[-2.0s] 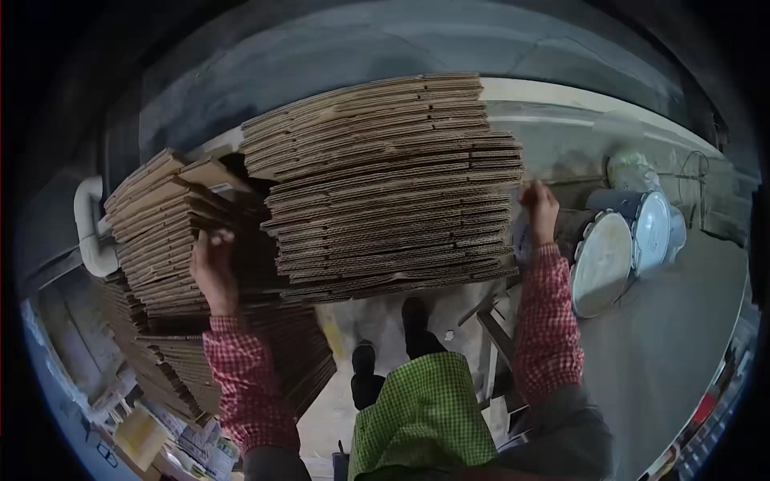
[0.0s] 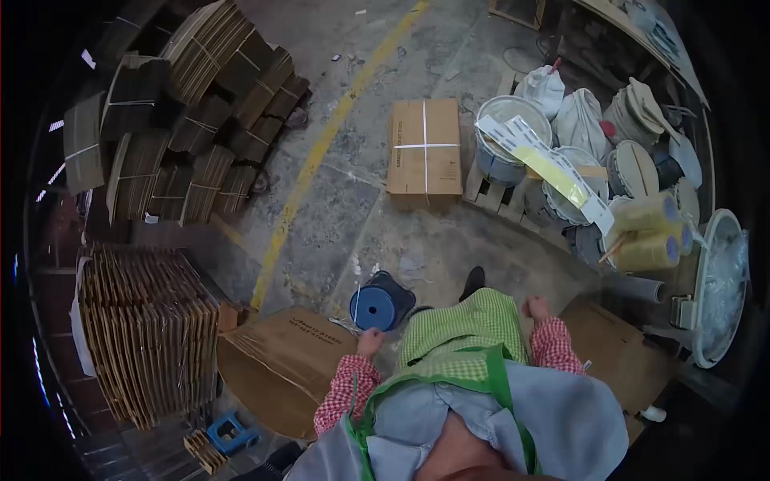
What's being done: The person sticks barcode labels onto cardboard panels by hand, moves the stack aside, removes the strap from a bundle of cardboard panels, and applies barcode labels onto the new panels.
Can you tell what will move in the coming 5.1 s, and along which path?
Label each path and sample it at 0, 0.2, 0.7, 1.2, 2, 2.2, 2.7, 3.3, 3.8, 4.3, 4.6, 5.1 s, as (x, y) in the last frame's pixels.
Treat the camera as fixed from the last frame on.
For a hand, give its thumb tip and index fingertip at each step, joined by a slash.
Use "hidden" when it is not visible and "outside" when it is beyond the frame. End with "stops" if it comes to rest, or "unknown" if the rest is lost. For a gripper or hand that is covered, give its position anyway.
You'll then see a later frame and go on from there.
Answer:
bundle of flat brown cardboard panels: (425, 153) (425, 153) (422, 144) (424, 157) (409, 168) (426, 175) (476, 207) (477, 207) (470, 199) stops
white plastic strap: (425, 146) (425, 146) (421, 138) (415, 155) (376, 150) (400, 157) (470, 207) (463, 196) (462, 197) (461, 200) (463, 200) (460, 210)
small flat cutting blade: hidden hidden hidden hidden hidden hidden hidden hidden (473, 139) (444, 219) (443, 220) (446, 225)
left hand: (383, 334)/(380, 338) (388, 276)/(386, 277) (366, 195)/(360, 185) (352, 178)/(349, 170) (388, 160)/(388, 154) (394, 163)/(396, 157) (428, 161)/(430, 158) (499, 135)/(491, 126) (467, 139)/(473, 133) (436, 220)/(436, 217) (435, 224)/(435, 221) (441, 226)/(439, 225)
right hand: (525, 300)/(524, 304) (495, 216)/(495, 226) (426, 128)/(432, 128) (429, 115)/(429, 120) (375, 164)/(377, 171) (387, 185)/(390, 190) (449, 227)/(441, 233) (443, 223)/(439, 227) (444, 226)/(439, 226) (444, 226)/(439, 226) (446, 230)/(443, 232) (447, 234)/(442, 236)

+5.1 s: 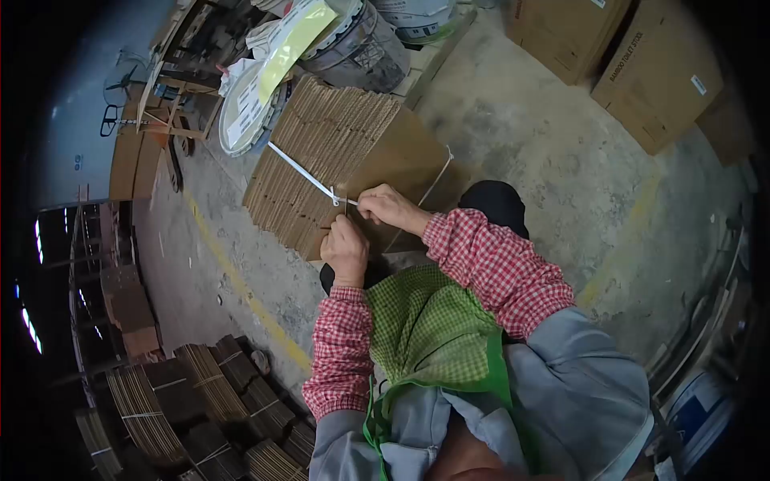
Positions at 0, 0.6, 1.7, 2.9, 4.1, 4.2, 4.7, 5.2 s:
white plastic strap: (313, 178) (387, 199) (436, 178) (443, 222) (403, 236) (402, 240) (517, 446) (408, 374)
small flat cutting blade: (346, 208) (354, 205) (437, 184) hidden (233, 130) (233, 130) (233, 130) hidden
left hand: (348, 217)/(345, 220) (352, 222)/(350, 222) (428, 194)/(425, 191) (433, 225)/(428, 223) (411, 275)/(431, 271) (408, 276)/(428, 272) (502, 446)/(498, 440) (251, 348)/(298, 373)
right hand: (362, 207)/(369, 218) (405, 200)/(416, 217) (436, 196)/(424, 201) (439, 222)/(440, 232) (391, 225)/(406, 254) (388, 227)/(404, 258) (522, 328)/(427, 325) (497, 378)/(516, 385)

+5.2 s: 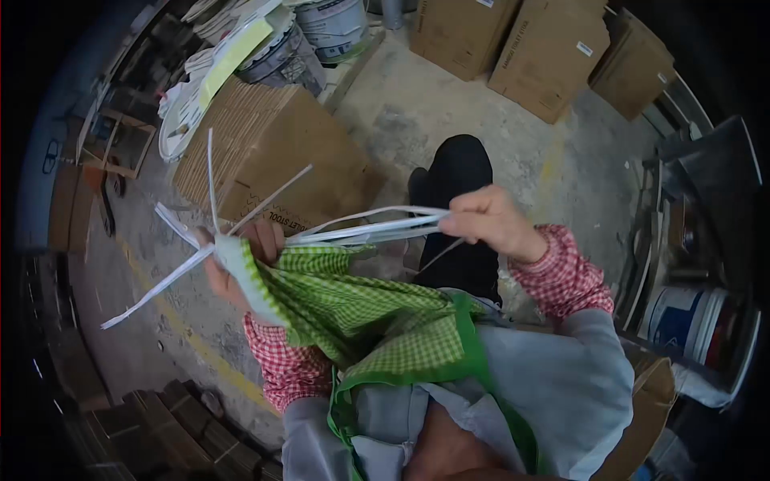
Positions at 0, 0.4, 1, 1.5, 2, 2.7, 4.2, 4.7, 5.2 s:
white plastic strap: (349, 231) (282, 40) (246, 81) (340, 183) (481, 216) (597, 446) hidden hidden hidden
single flat cardboard panel: hidden hidden hidden hidden hidden hidden (327, 169) (336, 185) (324, 172)
left hand: (191, 242)/(237, 259) (128, 49)/(188, 66) (232, 52)/(252, 92) (309, 176)/(307, 155) (307, 161)/(304, 158) (311, 167)/(299, 168) (283, 187)/(265, 168) (288, 185)/(273, 169) (231, 83)/(221, 71)
right hand: (440, 236)/(464, 250) outside/(379, 4) (258, 160)/(269, 154) (360, 218)/(381, 214) (568, 275)/(573, 312) outside (341, 101)/(347, 98) (331, 96)/(332, 103) (334, 90)/(327, 92)

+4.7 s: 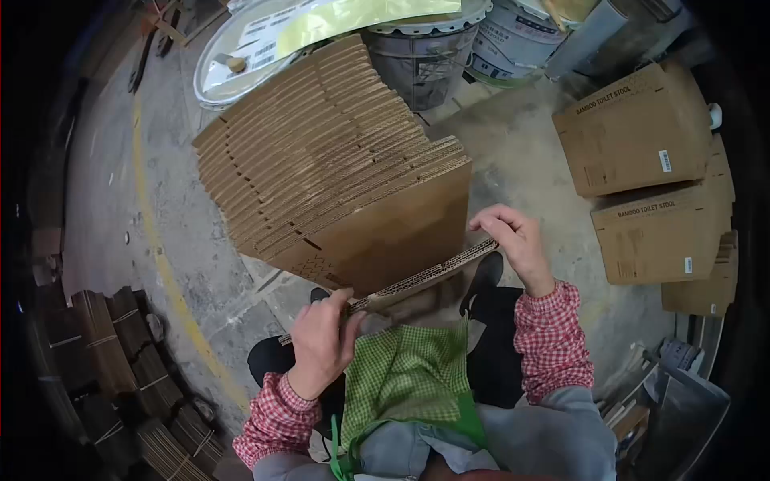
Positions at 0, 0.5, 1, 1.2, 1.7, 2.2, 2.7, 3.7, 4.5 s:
yellow backing strip with barcode labels: (355, 17) outside outside outside outside outside (393, 440) (420, 442) (500, 327)
single flat cardboard panel: (403, 286) (399, 269) (375, 267) (379, 261) (381, 248) stops
white barcode label: hidden hidden hidden hidden hidden hidden hidden (414, 408) (458, 259)
left hand: (358, 316)/(349, 291) (348, 59)/(343, 26) (283, 2)/outside outside (312, 386)/(313, 344) (363, 441)/(336, 448) (394, 406)/(390, 398) (401, 403)/(401, 404) (438, 263)/(435, 262)
right hand: (484, 219)/(475, 222) (495, 219)/(485, 213) (444, 203)/(436, 205) (448, 198)/(451, 188) (451, 430)/(533, 364) (427, 438)/(433, 410) (401, 403)/(393, 382) (414, 396)/(402, 393) (475, 276)/(475, 255)

